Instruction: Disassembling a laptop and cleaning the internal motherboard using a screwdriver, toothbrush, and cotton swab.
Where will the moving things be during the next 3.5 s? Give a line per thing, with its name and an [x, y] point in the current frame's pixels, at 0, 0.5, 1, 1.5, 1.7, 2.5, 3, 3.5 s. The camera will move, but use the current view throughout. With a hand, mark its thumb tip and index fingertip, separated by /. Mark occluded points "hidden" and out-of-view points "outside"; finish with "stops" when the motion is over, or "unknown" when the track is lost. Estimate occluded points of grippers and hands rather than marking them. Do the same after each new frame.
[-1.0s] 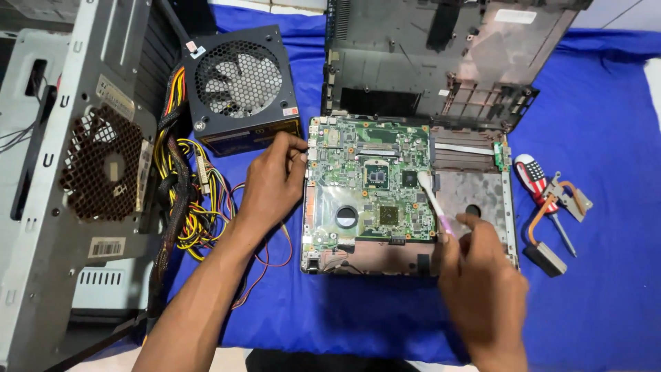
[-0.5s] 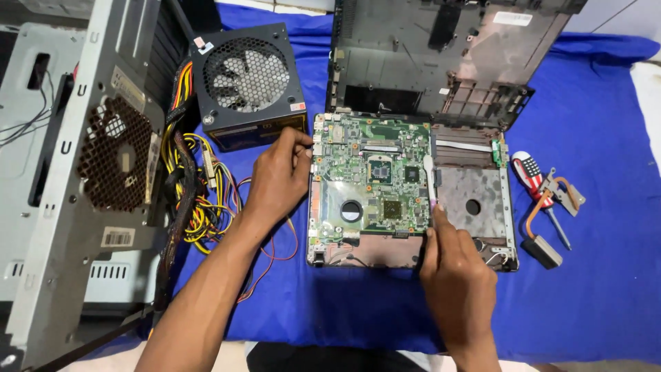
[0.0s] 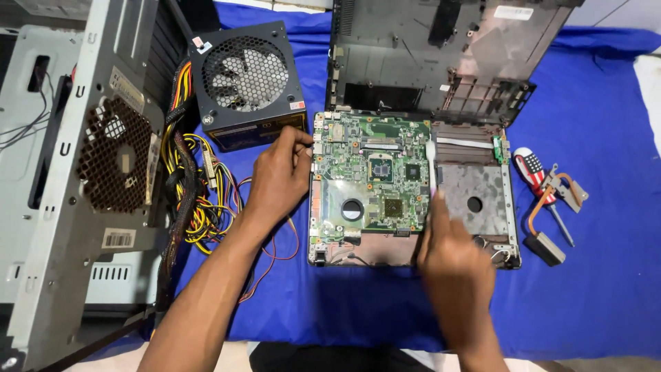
white and pink toothbrush: [433, 179] [428, 187] [425, 161] [445, 136] [455, 136] [447, 152] [445, 151] [445, 138]
right hand: [432, 220]/[435, 194] [424, 222]/[433, 203] [425, 194]/[440, 163] [476, 149]/[464, 130] [476, 138]/[484, 131] [465, 156]/[484, 158] [465, 155]/[484, 156] [468, 147]/[486, 153]

